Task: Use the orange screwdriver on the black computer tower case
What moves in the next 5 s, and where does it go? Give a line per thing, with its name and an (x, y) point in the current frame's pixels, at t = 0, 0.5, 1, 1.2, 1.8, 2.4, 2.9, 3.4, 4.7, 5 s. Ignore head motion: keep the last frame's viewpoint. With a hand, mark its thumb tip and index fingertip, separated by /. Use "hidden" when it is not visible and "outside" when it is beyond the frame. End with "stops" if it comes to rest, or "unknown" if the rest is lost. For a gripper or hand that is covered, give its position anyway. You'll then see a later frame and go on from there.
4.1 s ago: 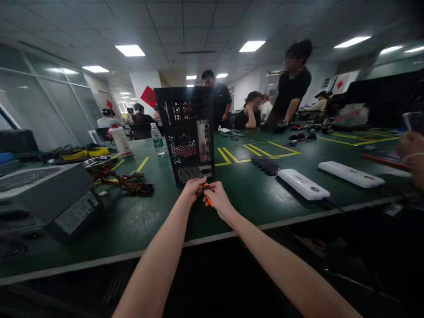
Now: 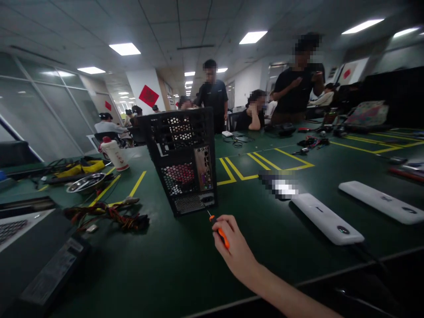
orange and black screwdriver: (219, 229) (219, 225) (219, 234) (216, 242) (220, 239) (213, 231) (212, 232) (210, 236) stops
right hand: (218, 236)/(212, 232) (221, 233)/(215, 228) (219, 240)/(214, 235) (216, 246)/(213, 243) (220, 239)/(215, 236) (212, 245)/(214, 236) (217, 250)/(211, 243) (212, 251)/(208, 245) (209, 253)/(207, 243) (211, 250)/(208, 242)

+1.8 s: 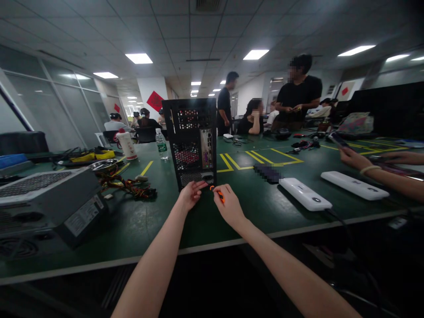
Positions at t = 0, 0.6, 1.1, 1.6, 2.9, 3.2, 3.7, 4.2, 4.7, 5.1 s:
orange and black screwdriver: (217, 193) (212, 194) (211, 193) (210, 195) (210, 197) (210, 196) (213, 196) (212, 198) stops
left hand: (195, 182)/(204, 182) (207, 185)/(208, 188) (210, 186)/(211, 189) (209, 185)/(208, 191) (209, 185)/(210, 191) (208, 183)/(209, 190) (212, 187)/(210, 193) stops
right hand: (217, 193)/(214, 192) (211, 197)/(213, 194) (215, 203)/(210, 198) (211, 201)/(208, 198) (209, 203)/(207, 197) (210, 201)/(208, 196) (211, 198)/(210, 196) (210, 200)/(209, 195) (212, 204)/(208, 201) (210, 201)/(209, 194)

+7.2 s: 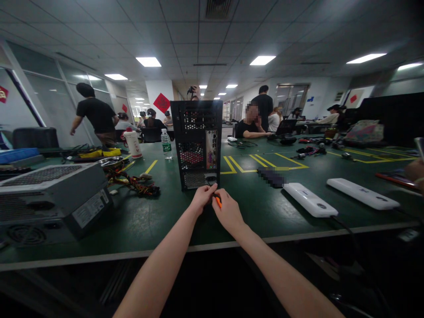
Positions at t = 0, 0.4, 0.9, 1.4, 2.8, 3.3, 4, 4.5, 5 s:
left hand: (216, 185)/(215, 193) (217, 188)/(217, 192) (214, 184)/(215, 190) (214, 184)/(216, 190) (217, 188)/(217, 191) (211, 184)/(213, 187) (205, 182)/(207, 180) stops

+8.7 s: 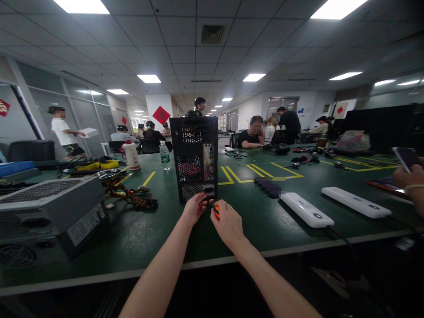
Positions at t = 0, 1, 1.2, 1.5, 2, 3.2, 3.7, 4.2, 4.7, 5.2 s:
left hand: (201, 194)/(205, 192) (200, 193)/(205, 192) (200, 193)/(205, 193) (200, 193)/(205, 193) (199, 193)/(205, 193) (211, 199)/(214, 201) (212, 199)/(215, 200) (211, 198)/(214, 199) (210, 199)/(213, 199) (211, 199)/(210, 202)
right hand: (216, 210)/(216, 208) (216, 210)/(216, 207) (217, 209)/(217, 207) (216, 210)/(217, 207) (217, 208)/(217, 206) (212, 216)/(209, 213) (213, 213)/(212, 209) (207, 214)/(209, 208) (212, 217)/(209, 215) (211, 214)/(210, 210)

